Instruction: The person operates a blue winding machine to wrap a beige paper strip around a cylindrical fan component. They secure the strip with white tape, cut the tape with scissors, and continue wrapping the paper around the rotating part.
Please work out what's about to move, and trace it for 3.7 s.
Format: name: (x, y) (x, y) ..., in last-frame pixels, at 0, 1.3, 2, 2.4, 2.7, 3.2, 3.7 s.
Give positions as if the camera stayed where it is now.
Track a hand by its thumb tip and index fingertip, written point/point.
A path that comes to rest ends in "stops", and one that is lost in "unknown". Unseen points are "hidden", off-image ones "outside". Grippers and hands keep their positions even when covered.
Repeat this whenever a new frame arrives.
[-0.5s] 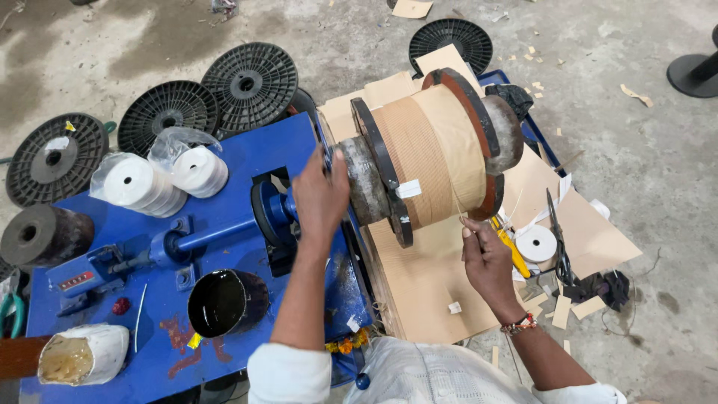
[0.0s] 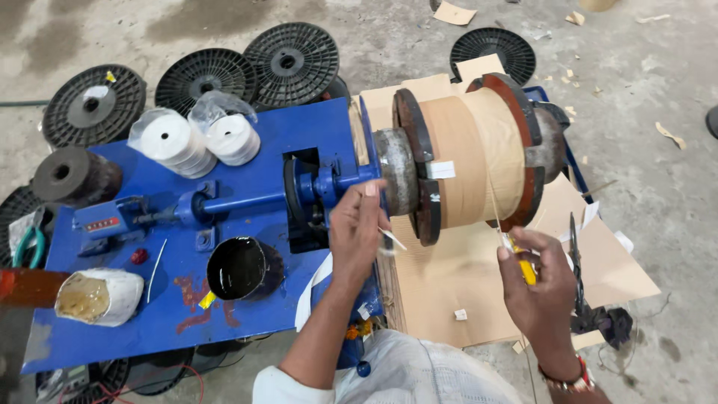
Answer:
white tape strip: (392, 238) (449, 304) (455, 299) (457, 296) (512, 285) (506, 285) (501, 273)
thin beige paper strip: (497, 215) (493, 229) stops
left hand: (379, 191)/(388, 186) (427, 343)/(448, 328) (453, 307)/(452, 301) (453, 311)/(449, 303) (472, 294)/(469, 285) (483, 275)/(482, 288) (485, 268)/(486, 283)
right hand: (495, 252)/(508, 234) (462, 277)/(458, 267) (465, 299)/(456, 295) (475, 303)/(474, 296) (540, 288)/(539, 283) (529, 285)/(526, 282) (520, 272)/(517, 270)

